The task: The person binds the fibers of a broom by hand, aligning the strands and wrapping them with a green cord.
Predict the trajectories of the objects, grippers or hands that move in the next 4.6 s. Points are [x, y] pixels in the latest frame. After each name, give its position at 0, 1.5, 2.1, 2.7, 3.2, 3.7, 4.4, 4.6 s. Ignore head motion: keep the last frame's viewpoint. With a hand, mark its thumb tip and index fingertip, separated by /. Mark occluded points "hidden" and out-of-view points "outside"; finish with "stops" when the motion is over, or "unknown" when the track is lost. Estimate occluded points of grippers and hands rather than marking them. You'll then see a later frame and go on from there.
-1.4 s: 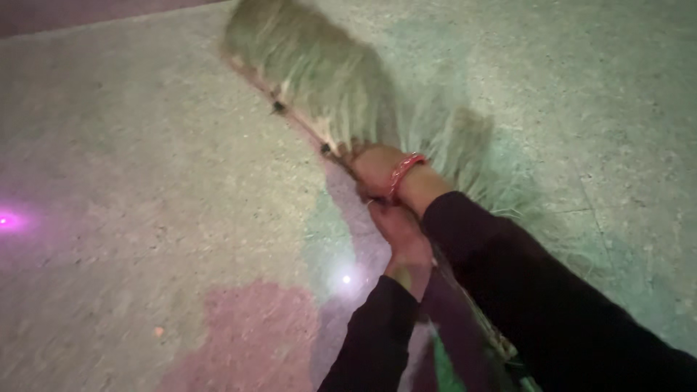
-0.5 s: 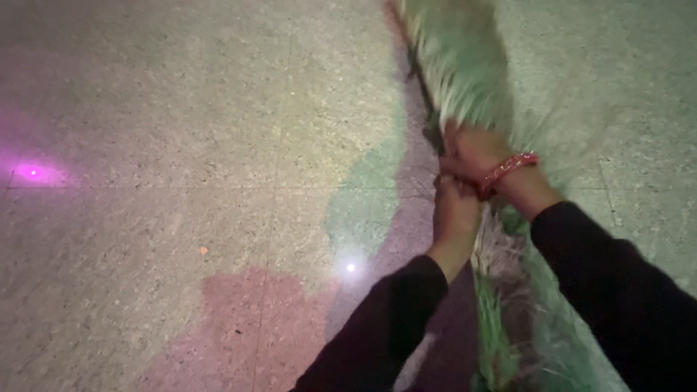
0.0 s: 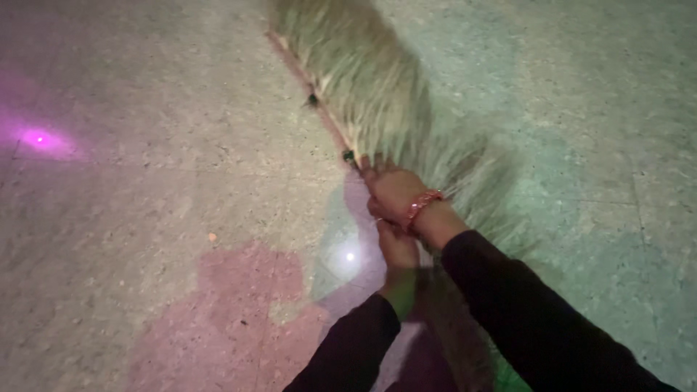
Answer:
grass broom with green ties: [405, 191] [431, 217] [322, 256] [374, 252] [325, 251] [424, 186] [328, 157] [361, 150]
left hand: [404, 219]/[398, 215] [396, 237]/[388, 218] [302, 275]/[295, 262] [352, 270]/[342, 248] [304, 267]/[287, 246] [405, 189]/[400, 181] [317, 161]/[306, 162] [349, 159]/[332, 147]
right hand: [376, 202]/[367, 156] [388, 209]/[415, 169] [277, 238]/[297, 185] [337, 238]/[357, 196] [283, 231]/[302, 182] [389, 159]/[417, 152] [288, 133]/[300, 86] [332, 127]/[354, 88]

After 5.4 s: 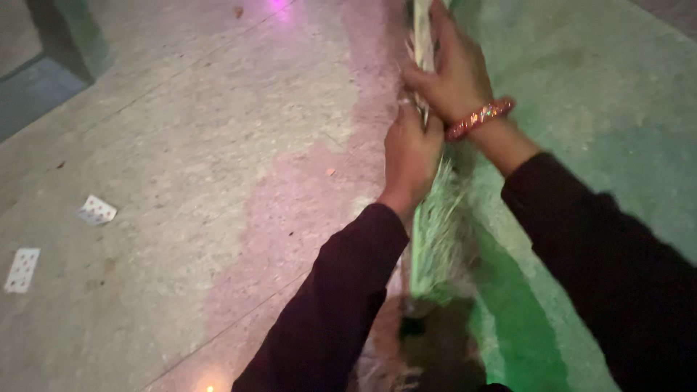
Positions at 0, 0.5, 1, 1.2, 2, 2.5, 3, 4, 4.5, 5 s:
grass broom with green ties: [436, 142] [295, 131] [169, 390] outside [257, 247] outside [190, 362] outside [175, 367] [216, 267]
flat red-suit playing card: [22, 270] [22, 270] [22, 270] [22, 270] [22, 270] [22, 270] [22, 270] [22, 270] [22, 270] [56, 162]
left hand: [434, 116]/[414, 94] [231, 148]/[165, 115] [117, 382]/[46, 379] [178, 389]/[129, 379] [240, 228]/[189, 193] outside [158, 338]/[119, 324] outside [141, 344]/[93, 339] [193, 239]/[156, 216]
right hand: [409, 66]/[435, 10] [249, 93]/[245, 57] [159, 365]/[121, 335] [206, 387]/[184, 360] [238, 249]/[230, 193] outside [174, 350]/[179, 312] outside [163, 362]/[151, 334] [208, 260]/[209, 229]

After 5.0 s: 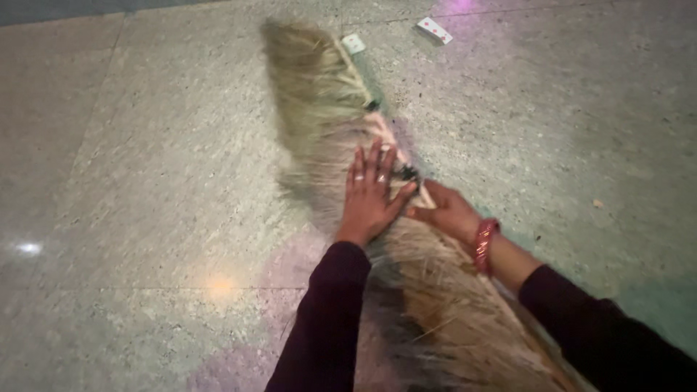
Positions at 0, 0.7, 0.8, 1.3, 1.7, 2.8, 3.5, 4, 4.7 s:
grass broom with green ties: [408, 223] [451, 342] [469, 331] [512, 248] [510, 195] [474, 239] [301, 286] [384, 249] [180, 297]
flat red-suit playing card: [352, 45] [369, 39] stops
left hand: [412, 186]/[390, 144] [428, 349]/[404, 287] [446, 341]/[426, 279] [488, 244]/[487, 188] [486, 199]/[482, 139] [472, 250]/[489, 190] [283, 272]/[297, 239] [360, 223]/[388, 191] [143, 285]/[136, 239]
right hand: [406, 212]/[410, 182] [441, 319]/[440, 284] [461, 303]/[460, 269] [519, 221]/[522, 195] [506, 174]/[513, 140] [477, 216]/[481, 192] [305, 260]/[320, 232] [397, 220]/[412, 200] [178, 265]/[189, 234]

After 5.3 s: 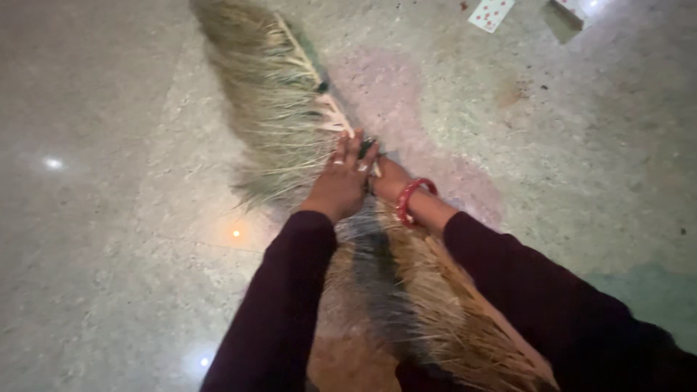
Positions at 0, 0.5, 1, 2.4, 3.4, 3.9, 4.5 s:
grass broom with green ties: [365, 207] [422, 163] [324, 214] [384, 132] [407, 123] [493, 110] [443, 184]
left hand: [360, 180]/[376, 141] [410, 130]/[443, 82] [306, 186]/[327, 140] [362, 107]/[379, 48] [404, 102]/[421, 64] [479, 79]/[509, 20] [399, 161]/[419, 123]
right hand: [366, 178]/[369, 158] [416, 129]/[427, 103] [310, 191]/[311, 167] [384, 104]/[393, 95] [420, 101]/[437, 98] [504, 77]/[516, 85] [447, 164]/[468, 152]

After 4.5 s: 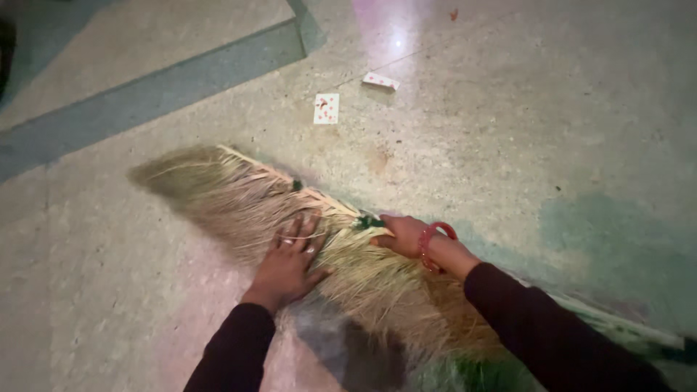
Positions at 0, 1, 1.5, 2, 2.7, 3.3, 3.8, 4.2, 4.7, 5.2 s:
grass broom with green ties: [381, 261] [445, 273] [471, 214] [499, 231] [481, 228] [496, 178] [391, 245] [418, 195] [499, 172] [482, 263]
left hand: [333, 269]/[329, 227] [379, 265]/[400, 233] [399, 185]/[439, 171] [393, 219]/[443, 211] [419, 234]/[434, 195] [425, 188]/[431, 155] [355, 228]/[361, 194] [382, 174]/[412, 143] [444, 168]/[460, 111] [392, 283]/[402, 223]
right hand: [374, 241]/[383, 218] [441, 252]/[435, 236] [476, 181]/[479, 181] [498, 228]/[481, 193] [480, 206]/[479, 189] [499, 157]/[506, 136] [381, 223]/[385, 209] [423, 176]/[435, 171] [485, 151]/[500, 134] [477, 240]/[475, 217]

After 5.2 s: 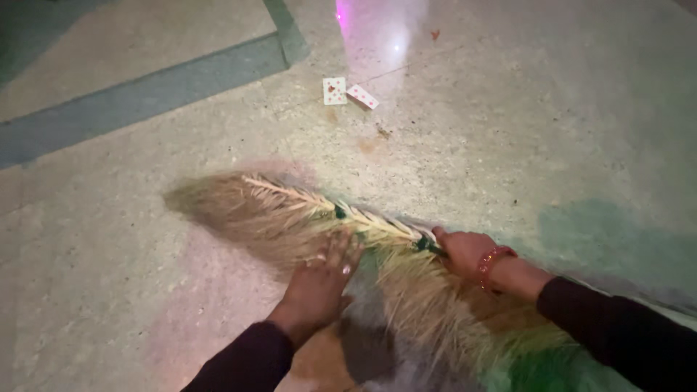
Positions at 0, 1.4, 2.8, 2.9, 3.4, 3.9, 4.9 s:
grass broom with green ties: [441, 283] [454, 260] [455, 236] [454, 224] [443, 160] [478, 133] [481, 144]
left hand: [351, 300]/[364, 242] [374, 278]/[383, 231] [421, 234]/[428, 191] [419, 229]/[425, 188] [417, 158]/[401, 155] [444, 46]/[429, 46] [573, 154]/[573, 136]
right hand: [441, 259]/[441, 236] [450, 234]/[450, 213] [450, 213]/[450, 199] [450, 200]/[450, 188] [439, 131]/[445, 119] [473, 40]/[485, 33] [600, 133]/[578, 129]

